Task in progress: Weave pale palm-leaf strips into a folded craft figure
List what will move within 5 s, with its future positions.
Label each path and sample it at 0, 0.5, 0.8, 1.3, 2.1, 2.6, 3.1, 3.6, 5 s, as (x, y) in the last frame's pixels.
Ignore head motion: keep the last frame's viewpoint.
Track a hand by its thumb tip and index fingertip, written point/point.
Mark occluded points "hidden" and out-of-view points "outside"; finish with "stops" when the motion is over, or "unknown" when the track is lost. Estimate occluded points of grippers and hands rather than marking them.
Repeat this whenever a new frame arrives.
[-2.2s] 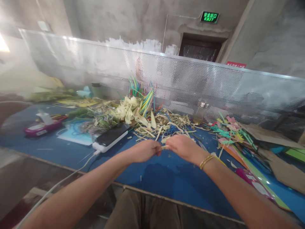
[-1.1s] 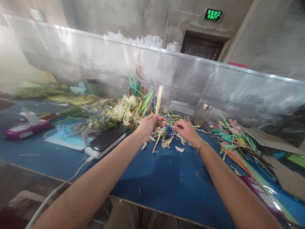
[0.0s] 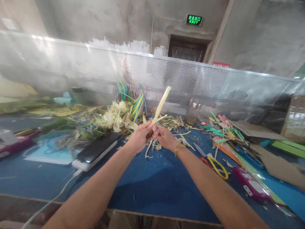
pale palm-leaf strip bundle: (161, 107) (159, 109) (162, 115) (168, 126) (152, 105) (149, 118) (169, 153) (158, 121) (173, 123)
left hand: (156, 126)/(154, 131) (155, 126)/(152, 130) (158, 130)/(157, 134) (159, 138)/(159, 144) (153, 126)/(149, 129) (146, 128)/(148, 133) (157, 151)/(153, 157) (152, 127)/(153, 134) (166, 136)/(165, 141)
right hand: (154, 133)/(151, 133) (181, 134)/(173, 128) (159, 138)/(155, 135) (168, 132)/(170, 133) (160, 136)/(163, 138) (169, 143)/(171, 147) (170, 123)/(172, 124) (166, 145)/(169, 148) (166, 134)/(164, 136)

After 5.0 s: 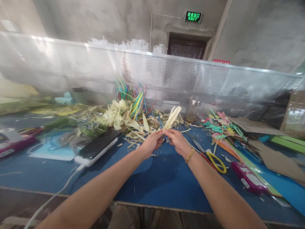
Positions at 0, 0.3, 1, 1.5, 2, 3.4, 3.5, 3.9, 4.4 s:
pale palm-leaf strip bundle: (172, 119) (172, 120) (160, 122) (171, 124) (172, 126) (159, 131) (158, 131) (159, 137) (159, 138)
left hand: (165, 132)/(164, 137) (164, 132)/(163, 138) (159, 132)/(161, 134) (166, 136)/(167, 135) (163, 135)/(165, 135) (159, 139)/(159, 139) (160, 140)/(159, 140) (166, 145)/(163, 146) (165, 141)/(161, 140)
right hand: (164, 130)/(162, 133) (164, 132)/(163, 136) (167, 135)/(170, 137) (163, 133)/(166, 137) (165, 134)/(170, 138) (167, 146)/(169, 147) (167, 141)/(167, 144) (166, 134)/(165, 132) (165, 141)/(165, 142)

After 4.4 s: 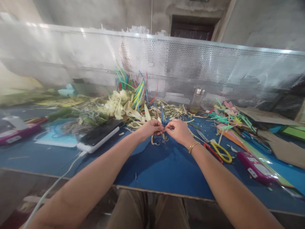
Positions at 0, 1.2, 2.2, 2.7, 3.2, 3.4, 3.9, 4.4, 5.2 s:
left hand: (167, 129)/(162, 129) (162, 128)/(162, 127) (164, 127)/(161, 126) (164, 127)/(161, 127) (162, 125)/(158, 126) (162, 124)/(159, 125) (163, 124)/(159, 126) (162, 123)/(160, 123) (165, 126)/(162, 128)

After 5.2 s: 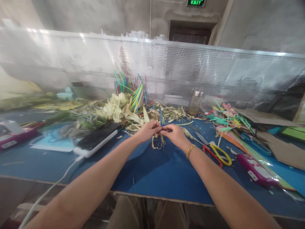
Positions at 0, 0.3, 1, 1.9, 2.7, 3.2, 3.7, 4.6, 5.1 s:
pale palm-leaf strip bundle: (161, 132) (162, 133) (160, 132) (161, 131) (164, 128) (168, 124) (167, 131) (170, 135) (168, 138)
left hand: (163, 129)/(161, 131) (163, 131)/(160, 130) (161, 131)/(161, 133) (161, 129)/(161, 131) (163, 125)/(160, 130) (156, 120)/(154, 127) (169, 136)/(169, 131) (169, 137)/(170, 135) (169, 136)/(166, 137)
right hand: (162, 132)/(161, 131) (164, 130)/(164, 133) (164, 130)/(165, 133) (164, 130)/(164, 133) (167, 126)/(169, 130) (183, 119)/(186, 122) (172, 121)/(174, 126) (169, 123)/(170, 127) (192, 135)/(193, 134)

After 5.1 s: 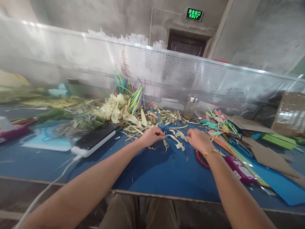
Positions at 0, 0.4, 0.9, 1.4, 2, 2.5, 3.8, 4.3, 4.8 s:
pale palm-leaf strip bundle: (165, 141) (165, 146) (165, 149) (164, 151) (164, 150) (164, 147) (162, 144) (157, 147) (155, 141)
red and yellow handled scissors: (203, 158) (201, 151) (210, 151) (211, 155) (194, 164) (184, 154) (176, 150) (177, 151) (211, 158)
left hand: (166, 138)/(163, 139) (167, 140)/(163, 141) (165, 145)/(166, 145) (164, 152)/(166, 150) (165, 144)/(165, 144) (165, 143)/(165, 142) (165, 140)/(165, 139) (165, 137)/(165, 137) (161, 130)/(162, 132)
right hand: (187, 138)/(188, 137) (207, 158)/(207, 153) (211, 157)/(207, 152) (213, 166)/(206, 149) (196, 175)/(194, 160) (186, 161)/(186, 150) (179, 156)/(178, 147) (183, 158)/(181, 148) (213, 159)/(215, 153)

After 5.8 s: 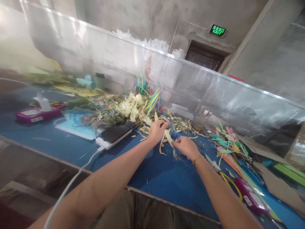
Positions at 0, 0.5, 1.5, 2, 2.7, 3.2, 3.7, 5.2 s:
pale palm-leaf strip bundle: (169, 138) (171, 121) (156, 110) (163, 112) (168, 116) (181, 124) (180, 128) (179, 123)
left hand: (166, 124)/(166, 128) (177, 131)/(174, 138) (165, 121)/(167, 125) (169, 123)/(171, 127) (176, 129)/(177, 133) (179, 143)/(174, 144) (182, 147)/(178, 150) (178, 137)/(175, 137)
right hand: (173, 145)/(177, 150) (174, 136)/(174, 138) (179, 128)/(173, 123) (194, 144)/(189, 139) (192, 135)/(189, 135) (179, 132)/(178, 135) (184, 134)/(182, 135) (177, 138)/(179, 135)

